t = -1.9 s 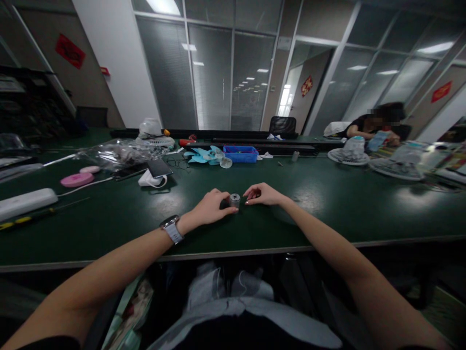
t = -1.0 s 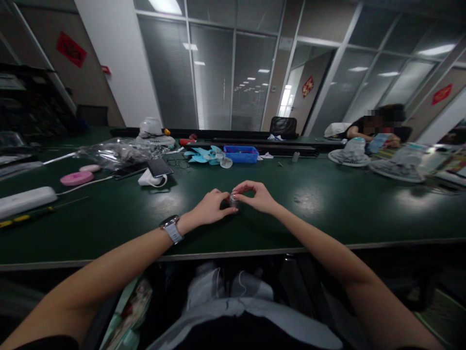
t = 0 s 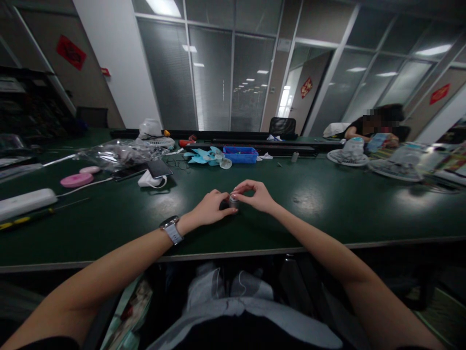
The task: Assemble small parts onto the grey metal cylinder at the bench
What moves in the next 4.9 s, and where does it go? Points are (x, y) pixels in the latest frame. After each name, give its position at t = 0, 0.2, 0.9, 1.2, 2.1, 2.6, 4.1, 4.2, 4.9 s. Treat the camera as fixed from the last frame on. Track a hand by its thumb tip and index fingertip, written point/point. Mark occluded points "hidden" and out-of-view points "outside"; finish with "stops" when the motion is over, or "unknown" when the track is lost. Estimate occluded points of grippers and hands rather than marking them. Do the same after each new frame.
right hand: (234, 198)/(234, 191) (236, 196)/(237, 189) (245, 203)/(243, 197) (249, 211)/(242, 203) (236, 197)/(234, 190) (235, 196)/(234, 191) (250, 206)/(247, 198) (250, 208)/(245, 200) (240, 195)/(241, 188)

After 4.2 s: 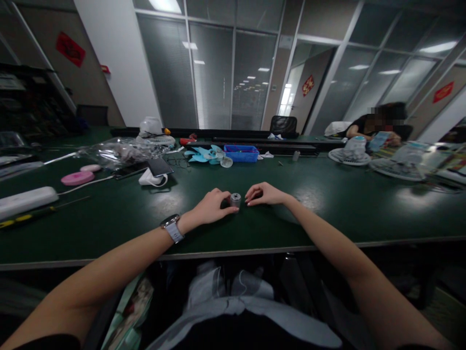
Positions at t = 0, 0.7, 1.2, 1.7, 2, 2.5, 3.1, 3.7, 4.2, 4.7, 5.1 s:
right hand: (252, 207)/(246, 199) (241, 194)/(243, 187) (234, 198)/(237, 192) (234, 199)/(235, 192) (235, 198)/(236, 193) (235, 197)/(237, 191) (241, 192)/(242, 187) (249, 211)/(244, 202) (240, 193)/(241, 186) (235, 195)/(237, 192) (235, 196)/(236, 191)

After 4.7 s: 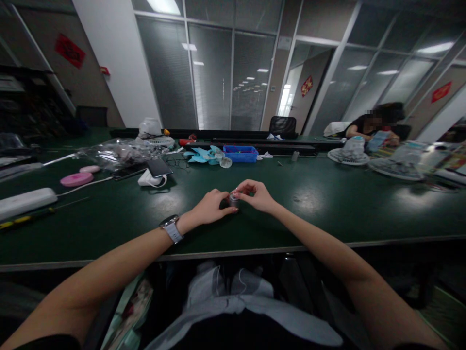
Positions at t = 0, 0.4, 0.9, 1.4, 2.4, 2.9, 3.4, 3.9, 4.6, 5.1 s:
right hand: (234, 196)/(235, 192) (233, 196)/(235, 191) (233, 196)/(238, 192) (238, 190)/(244, 184) (244, 200)/(247, 195) (236, 196)/(238, 194) (234, 196)/(232, 188) (232, 195)/(234, 186) (249, 210)/(246, 204) (244, 194)/(247, 189)

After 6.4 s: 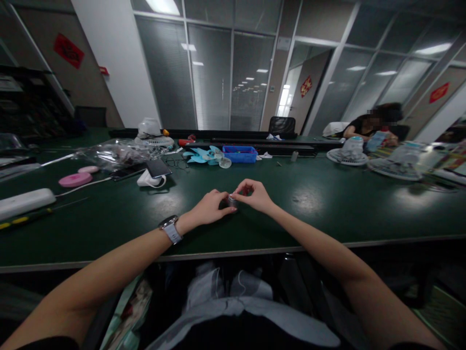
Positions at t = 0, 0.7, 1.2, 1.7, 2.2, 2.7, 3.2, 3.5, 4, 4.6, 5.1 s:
right hand: (232, 196)/(237, 194) (233, 195)/(236, 193) (244, 199)/(249, 195) (249, 207)/(244, 198) (243, 199)/(241, 197) (236, 192)/(230, 187) (231, 196)/(229, 193) (232, 197)/(228, 194) (232, 197)/(232, 193) (232, 201)/(230, 194) (234, 198)/(233, 191)

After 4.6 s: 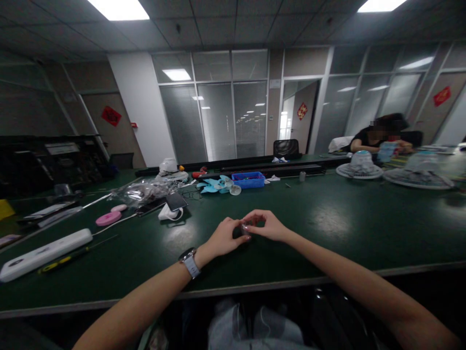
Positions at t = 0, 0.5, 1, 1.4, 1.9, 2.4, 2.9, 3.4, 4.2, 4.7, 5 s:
left hand: (250, 238)/(247, 226) (250, 238)/(247, 229) (250, 239)/(247, 228) (250, 238)/(248, 228) (250, 238)/(248, 228) (250, 238)/(248, 229) (250, 238)/(247, 230) (249, 227)/(248, 213) (237, 233)/(238, 229) (237, 220)/(236, 214) (244, 223)/(242, 218)
right hand: (246, 228)/(243, 221) (247, 226)/(246, 218) (246, 222)/(245, 217) (263, 233)/(258, 226) (261, 238)/(257, 232) (248, 223)/(247, 219) (246, 224)/(246, 220) (253, 212)/(249, 212) (249, 240)/(243, 225) (249, 239)/(241, 224) (247, 241)/(240, 228)

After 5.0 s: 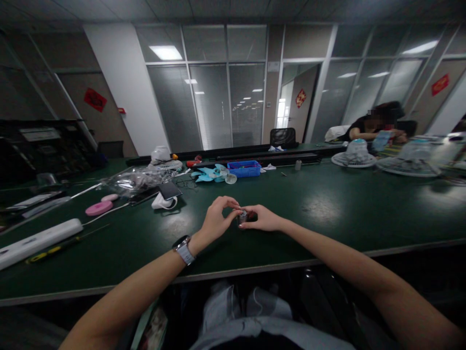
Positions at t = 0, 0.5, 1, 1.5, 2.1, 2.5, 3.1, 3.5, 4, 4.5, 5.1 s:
left hand: (239, 211)/(237, 206) (241, 211)/(240, 206) (239, 209)/(241, 205) (241, 209)/(238, 205) (233, 221)/(234, 214) (236, 208)/(235, 205) (240, 211)/(241, 209) (241, 211)/(242, 207) (244, 211)/(243, 206) (244, 213)/(239, 204) (241, 205)/(237, 203)
right hand: (241, 228)/(234, 216) (241, 228)/(235, 216) (241, 228)/(236, 216) (241, 229)/(239, 219) (243, 228)/(239, 215) stops

